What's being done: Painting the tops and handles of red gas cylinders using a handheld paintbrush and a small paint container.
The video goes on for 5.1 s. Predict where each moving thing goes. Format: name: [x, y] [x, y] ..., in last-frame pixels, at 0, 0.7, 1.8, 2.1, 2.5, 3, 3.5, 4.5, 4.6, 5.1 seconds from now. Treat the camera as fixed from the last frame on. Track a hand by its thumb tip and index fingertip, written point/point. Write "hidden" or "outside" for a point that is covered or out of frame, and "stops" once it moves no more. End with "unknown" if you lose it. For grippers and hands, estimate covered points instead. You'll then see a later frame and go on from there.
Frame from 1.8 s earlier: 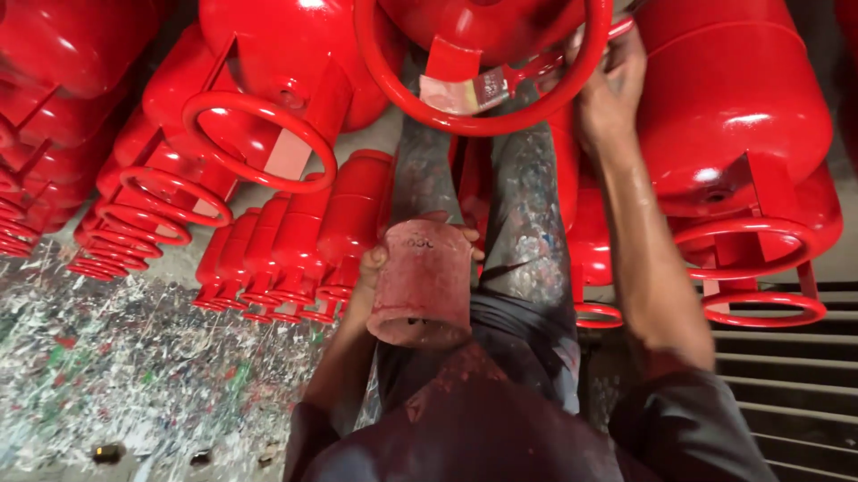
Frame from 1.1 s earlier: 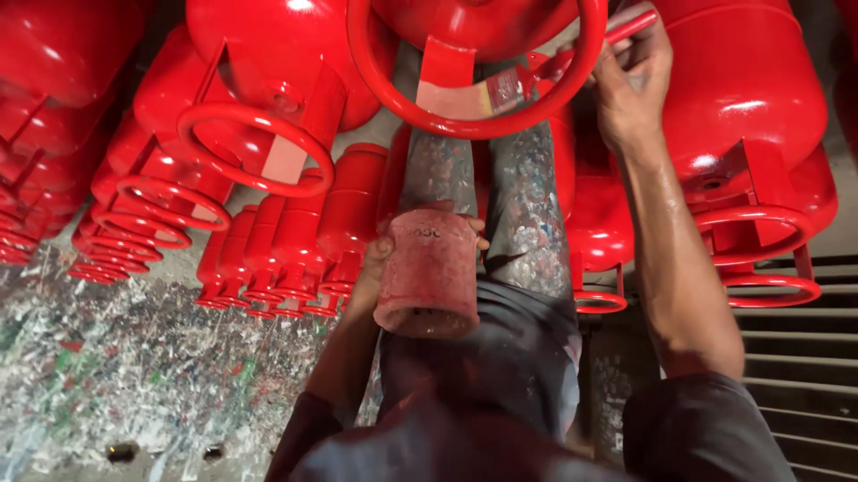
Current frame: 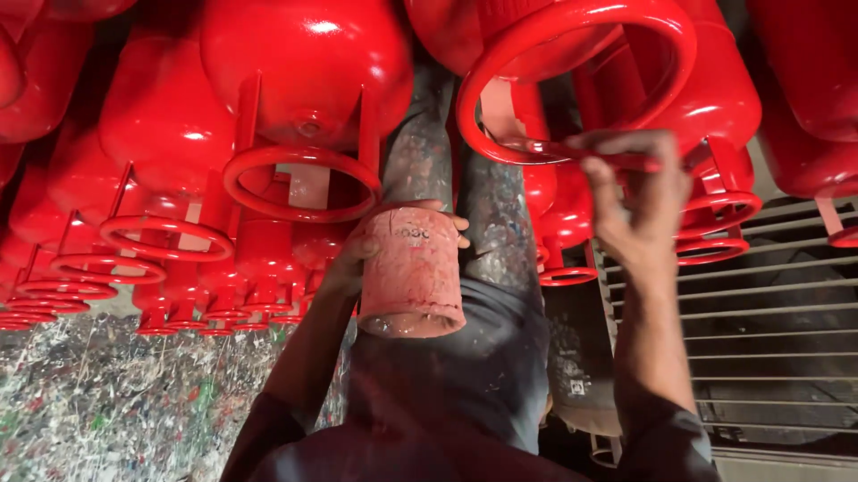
pink paint-coated container: [412, 272] [415, 263] [416, 264] [410, 277] [427, 349] outside outside outside outside [372, 470]
red-handled paintbrush: [570, 151] [613, 134] [556, 130] [595, 177] outside outside outside outside outside outside
left hand: [367, 251]/[437, 206] [373, 238]/[445, 199] [373, 240]/[445, 196] [367, 258]/[438, 209] [375, 340]/[428, 281] outside/[516, 436] outside outside/[461, 465] outside/[438, 458] outside/[376, 414]
right hand: [592, 153]/[611, 152] [637, 134]/[662, 131] [579, 120]/[596, 115] [632, 193]/[657, 197] outside outside outside outside outside outside

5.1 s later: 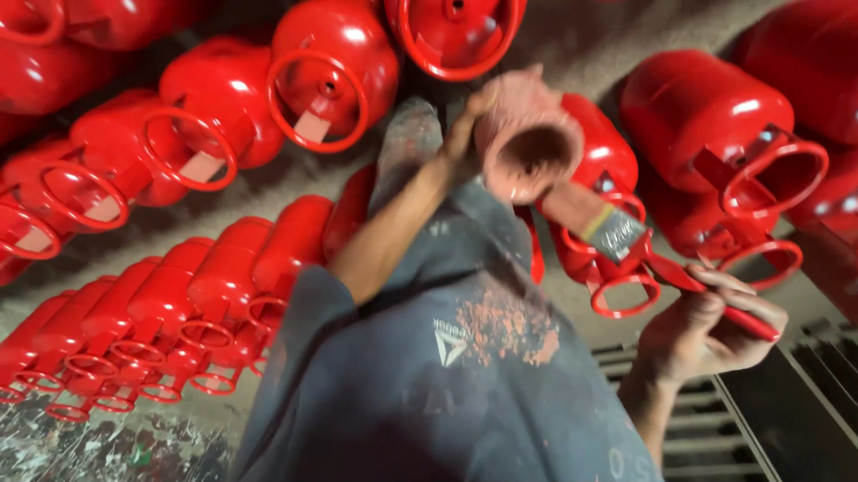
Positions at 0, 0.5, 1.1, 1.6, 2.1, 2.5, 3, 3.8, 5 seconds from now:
pink paint-coated container: [527, 138] [473, 71] [505, 8] [503, 5] outside outside outside outside outside
red-handled paintbrush: [653, 261] [586, 57] outside outside outside outside outside outside outside
left hand: [494, 95]/[539, 74] [474, 4]/[515, 5] outside outside outside outside outside outside outside
right hand: [710, 299]/[737, 301] [621, 51]/[621, 51] outside outside outside outside outside outside outside

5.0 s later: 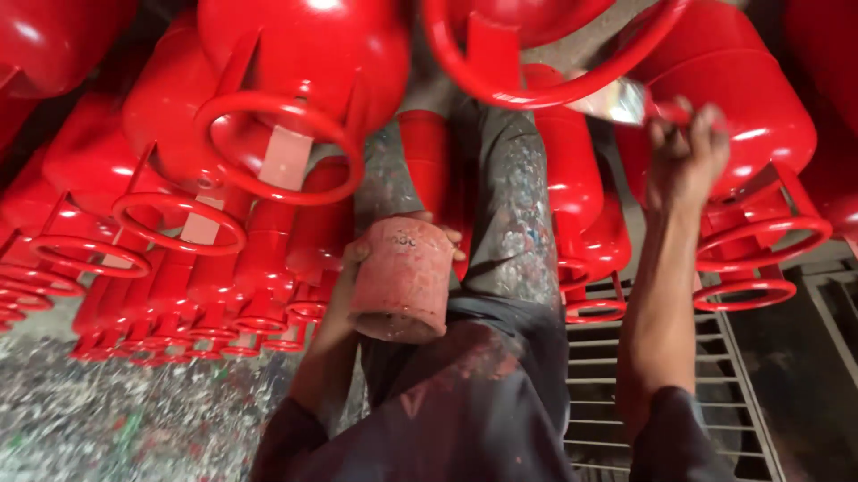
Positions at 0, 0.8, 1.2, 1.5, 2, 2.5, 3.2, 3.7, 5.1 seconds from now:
pink paint-coated container: [404, 278] [418, 290] [426, 281] [426, 273] [418, 250] [411, 248] [415, 248] [413, 245] [406, 279]
red-handled paintbrush: [652, 110] [498, 72] [511, 71] [542, 77] [680, 212] [548, 127] [569, 117] [560, 82] [556, 438]
left hand: [358, 242]/[434, 217] [377, 262]/[443, 225] [389, 245]/[436, 223] [392, 240]/[437, 218] [388, 219]/[448, 195] [371, 220]/[444, 191] [376, 215]/[453, 186] [372, 223]/[451, 191] [361, 277]/[422, 227]
right hand: [708, 113]/[705, 111] [531, 35]/[542, 32] [554, 33]/[568, 40] [582, 38]/[596, 46] [725, 205]/[755, 208] [559, 130]/[572, 122] [589, 110]/[607, 102] [584, 68]/[600, 61] outside

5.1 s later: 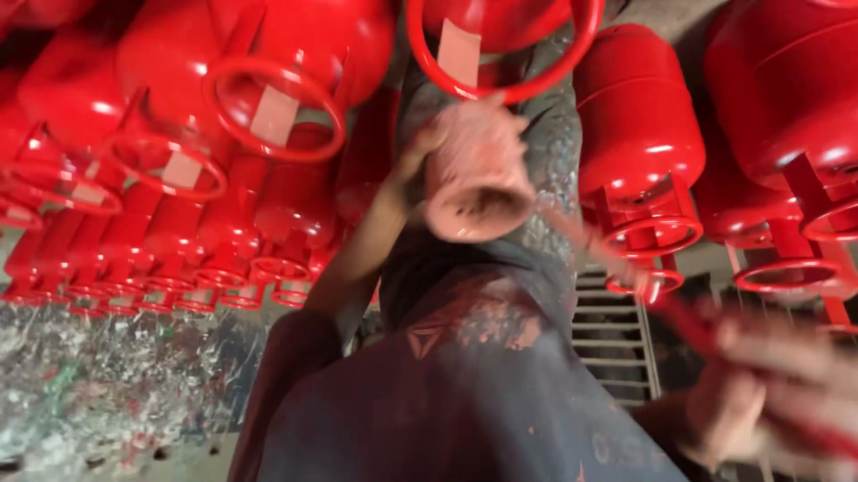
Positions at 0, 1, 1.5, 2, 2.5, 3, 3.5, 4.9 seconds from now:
pink paint-coated container: [477, 171] [570, 392] [575, 397] [520, 330] [505, 142] [535, 26] [541, 10] outside
red-handled paintbrush: [664, 305] outside outside outside outside outside outside outside
left hand: [437, 157]/[496, 122] [545, 391]/[608, 330] [552, 401]/[615, 337] [475, 308]/[557, 260] [470, 81]/[550, 53] outside outside outside
right hand: [739, 366]/[732, 362] outside outside outside outside outside outside outside

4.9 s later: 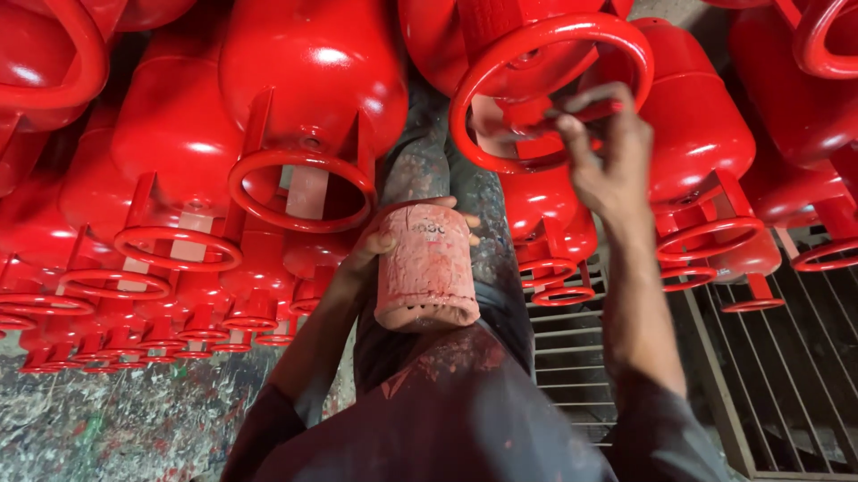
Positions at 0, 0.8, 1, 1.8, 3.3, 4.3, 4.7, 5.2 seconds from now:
pink paint-coated container: [425, 268] [426, 270] [424, 273] [407, 311] [417, 268] [422, 255] [424, 252] [424, 247]
red-handled paintbrush: [547, 122] [543, 122] [545, 136] [613, 96] [618, 161] [541, 105] [533, 109] [589, 135]
left hand: [386, 241]/[455, 201] [388, 248]/[456, 207] [385, 244]/[453, 204] [362, 281]/[432, 237] [382, 232]/[446, 198] [384, 227]/[450, 191] [384, 221]/[452, 189] [386, 217]/[463, 204]
right hand: [566, 114]/[582, 109] [549, 116]/[562, 106] [560, 124]/[569, 111] [668, 92]/[657, 112] [661, 141]/[675, 143] [557, 101]/[571, 97] [553, 100]/[567, 94] [608, 135]/[629, 131]

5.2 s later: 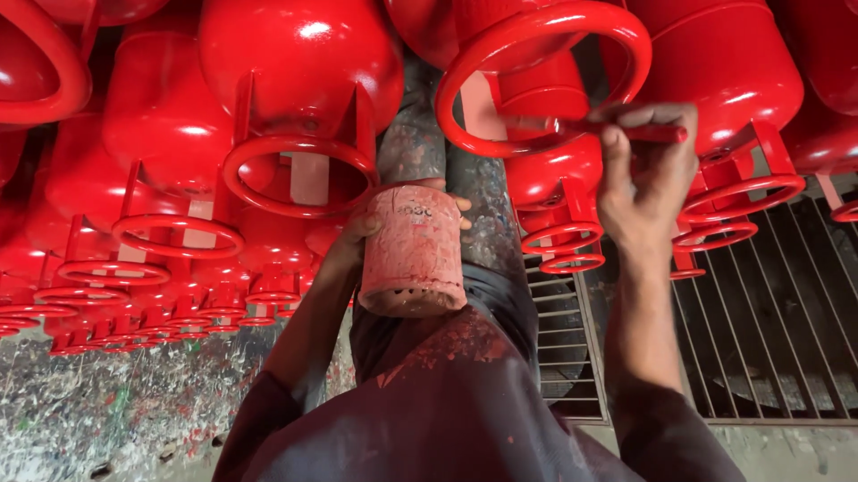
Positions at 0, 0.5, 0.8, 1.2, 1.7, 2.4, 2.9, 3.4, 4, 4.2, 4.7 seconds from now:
pink paint-coated container: [413, 250] [418, 252] [417, 255] [416, 255] [419, 255] [415, 255] [415, 263] [420, 271] [418, 273] [418, 273] [414, 307]
red-handled paintbrush: [583, 129] [546, 92] [541, 114] [563, 112] [528, 109] [547, 141] [604, 132] [531, 83] [540, 75] [517, 60] [582, 178]
left hand: [372, 224]/[453, 203] [376, 225]/[448, 184] [376, 227]/[443, 186] [375, 228]/[444, 185] [373, 231]/[444, 186] [372, 236]/[447, 190] [374, 237]/[443, 192] [380, 250]/[447, 206] [376, 249]/[443, 206] [378, 248]/[446, 207] [373, 296]/[436, 228]
right hand: [604, 128]/[626, 124] [571, 92]/[584, 86] [554, 106]/[569, 99] [595, 105]/[610, 109] [542, 111]/[554, 113] [570, 141]/[585, 141] [647, 127]/[640, 135] [569, 56]/[579, 52] [588, 37]/[592, 54] [572, 32]/[574, 44] [638, 166]/[654, 163]

